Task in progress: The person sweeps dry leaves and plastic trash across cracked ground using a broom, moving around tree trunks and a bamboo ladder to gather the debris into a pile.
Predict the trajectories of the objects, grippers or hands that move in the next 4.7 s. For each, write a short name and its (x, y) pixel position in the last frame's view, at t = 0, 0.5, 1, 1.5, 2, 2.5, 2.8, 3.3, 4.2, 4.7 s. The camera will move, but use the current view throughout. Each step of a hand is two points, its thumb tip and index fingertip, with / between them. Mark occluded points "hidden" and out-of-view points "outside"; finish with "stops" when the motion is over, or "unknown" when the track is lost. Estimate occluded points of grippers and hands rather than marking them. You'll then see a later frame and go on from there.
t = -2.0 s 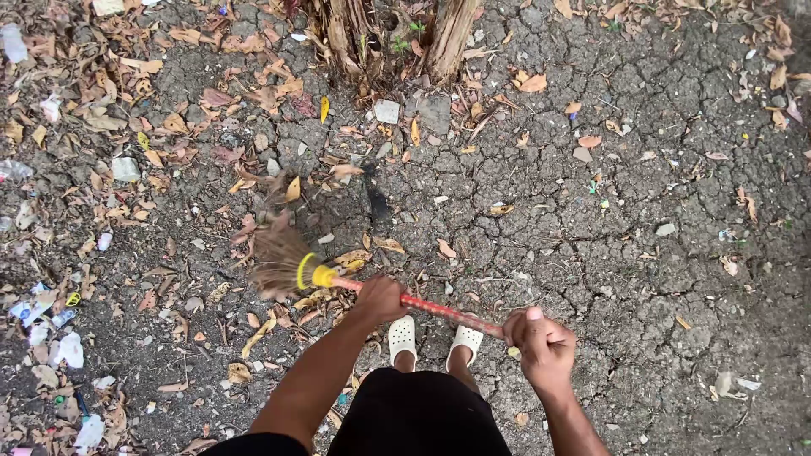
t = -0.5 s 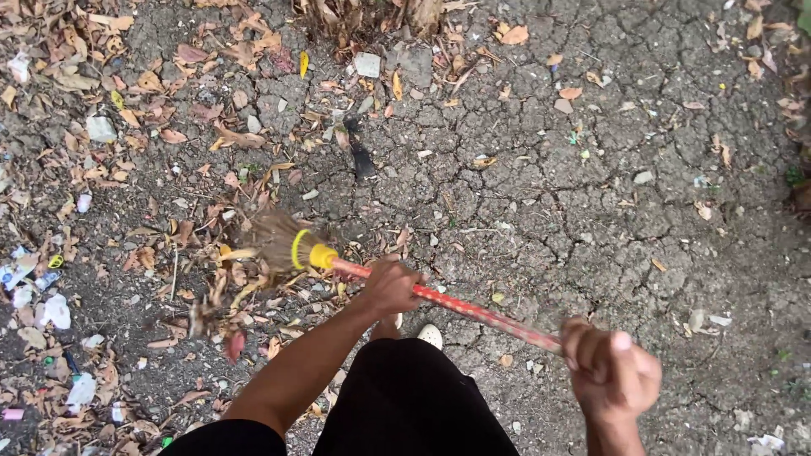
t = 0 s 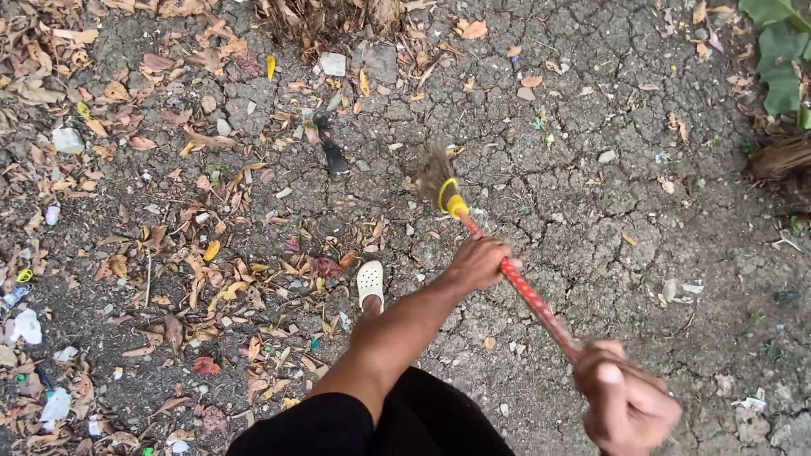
broom with red handle and yellow collar: (494, 256) (395, 305) (460, 292) (341, 338) (378, 334) (231, 347) (236, 332) (448, 221) (388, 175) (508, 116)
left hand: (510, 266)/(497, 265) (420, 313)/(415, 317) (490, 302)/(478, 305) (385, 347)/(373, 354) (429, 339)/(413, 344) (278, 350)/(277, 347) (292, 336)/(294, 330) (465, 239)/(461, 237) (412, 210)/(406, 214) (532, 161)/(513, 163)
right hand: (614, 364)/(593, 392) (625, 364)/(614, 401) (555, 431)/(535, 451) outside outside (364, 363)/(365, 398) (416, 381)/(418, 413) unknown

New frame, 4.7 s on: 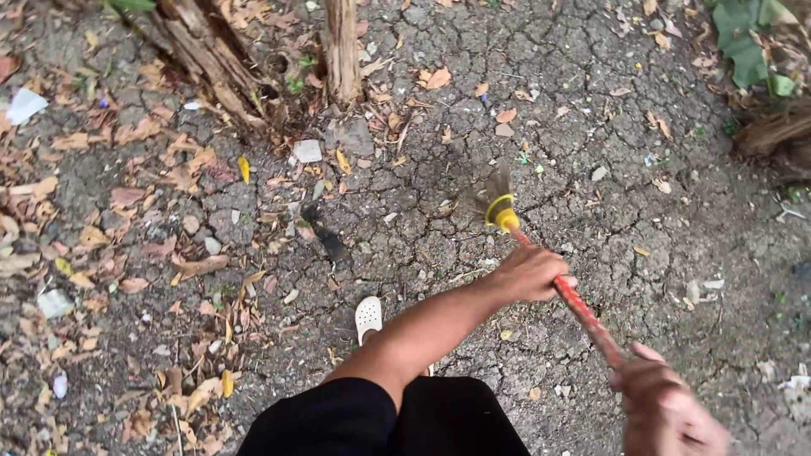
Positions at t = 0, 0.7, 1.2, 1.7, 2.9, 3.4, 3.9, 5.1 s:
broom with red handle and yellow collar: (542, 263) (477, 248) (358, 229) (360, 213) (359, 180) (311, 161) (270, 201) (183, 278)
left hand: (570, 284)/(548, 285) (512, 264)/(491, 271) (386, 250)/(378, 252) (412, 219)/(397, 234) (396, 207)/(389, 208) (360, 174)/(354, 183) (319, 209)/(315, 214) (249, 277)/(249, 276)
right hand: (667, 395)/(635, 408) (636, 404)/(653, 423) (443, 268)/(449, 297) (516, 273)/(513, 305) (455, 168)/(473, 190) (444, 116)/(473, 137) (330, 166)/(355, 179) (219, 222)/(244, 242)

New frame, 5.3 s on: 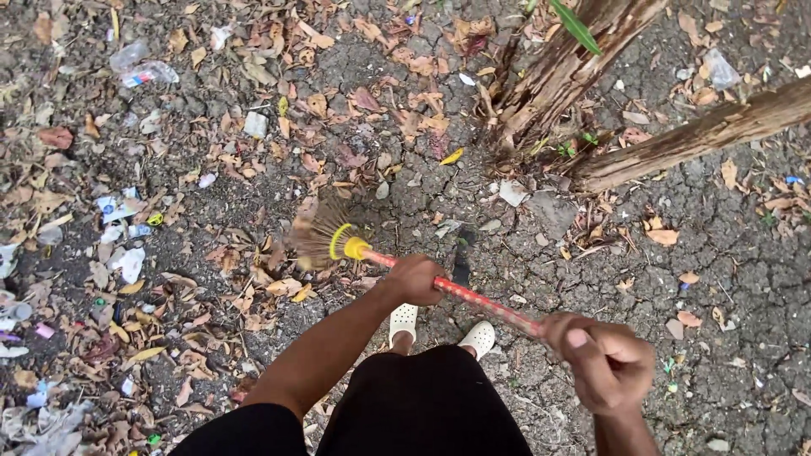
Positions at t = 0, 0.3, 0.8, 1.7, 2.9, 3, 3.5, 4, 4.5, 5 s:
broom with red handle and yellow collar: (416, 272) (448, 264) (421, 288) (503, 403) (379, 405) (396, 389) (275, 358) (357, 329) (347, 247) (397, 216)
left hand: (438, 293)/(436, 290) (478, 282)/(485, 277) (451, 299)/(445, 298) (528, 379)/(536, 379) (435, 400)/(435, 393) (442, 384)/(435, 379) (321, 356)/(330, 351) (411, 343)/(412, 337) (379, 266)/(382, 262) (431, 241)/(419, 233)
right hand: (581, 343)/(580, 367) (689, 381)/(679, 408) (536, 330)/(540, 363) outside outside outside outside outside (431, 281)/(442, 313) (635, 299)/(648, 312)

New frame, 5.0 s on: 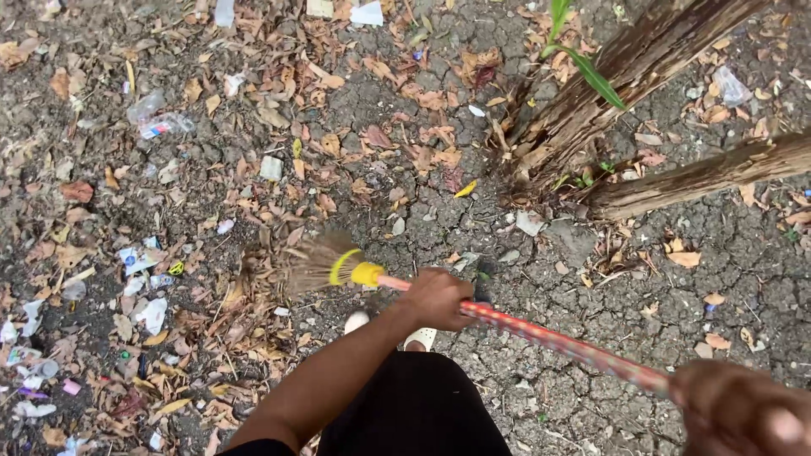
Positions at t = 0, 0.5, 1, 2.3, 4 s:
broom with red handle and yellow collar: (441, 299) (516, 240) (450, 241) (512, 175) (521, 119)
left hand: (472, 314)/(459, 305) (537, 267)/(526, 267) (474, 271)/(462, 269) (527, 206)/(523, 202) (534, 151)/(538, 142)
right hand: (715, 417)/(728, 427) (591, 338)/(579, 356) (645, 416)/(640, 437) (584, 282)/(578, 296) (686, 119)/(680, 146)

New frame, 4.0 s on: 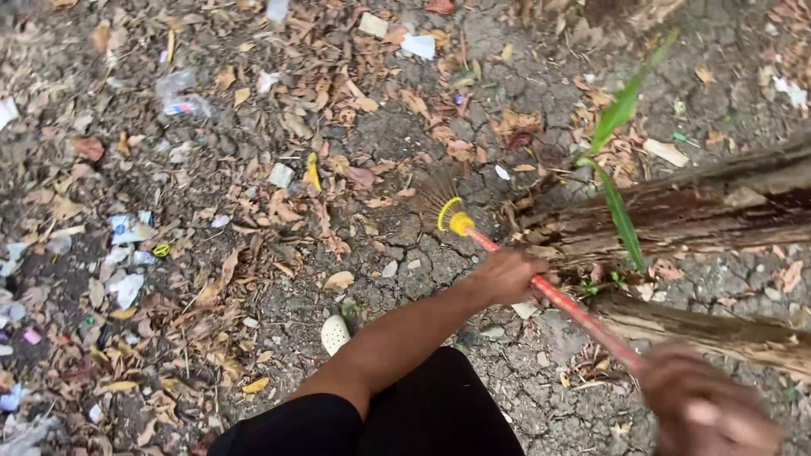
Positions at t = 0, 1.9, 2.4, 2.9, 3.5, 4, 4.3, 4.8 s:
broom with red handle and yellow collar: (517, 267) (338, 307) (323, 380) (372, 429) (161, 425) (24, 372) outside outside
left hand: (528, 288)/(536, 278) (359, 324)/(368, 305) (379, 380)/(383, 371) outside/(408, 445) (246, 403)/(247, 391) (52, 369)/(49, 369) outside outside

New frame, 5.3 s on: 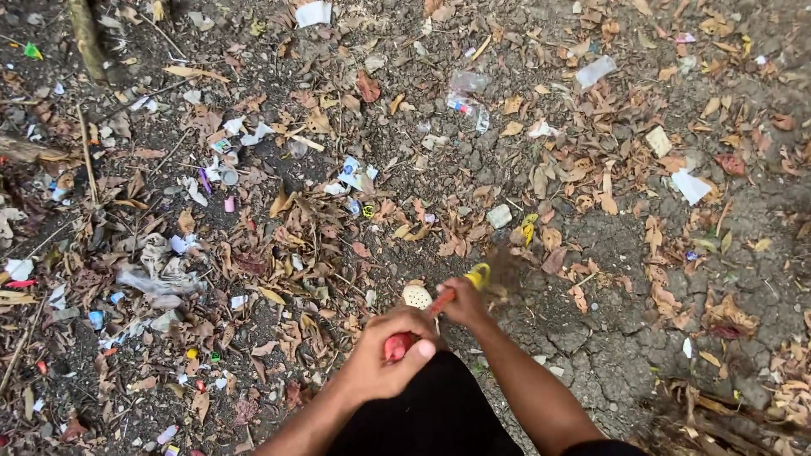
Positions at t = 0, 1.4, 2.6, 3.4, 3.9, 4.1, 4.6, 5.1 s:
broom with red handle and yellow collar: (446, 299) (319, 250) outside (434, 447) outside outside (438, 356) outside
left hand: (432, 346)/(430, 345) (417, 407)/(388, 414) unknown
right hand: (435, 289)/(440, 294) (311, 252)/(316, 248) outside (428, 390)/(418, 382) (443, 429)/(439, 403) outside/(473, 439) (429, 323)/(424, 319) (493, 450)/(487, 429)

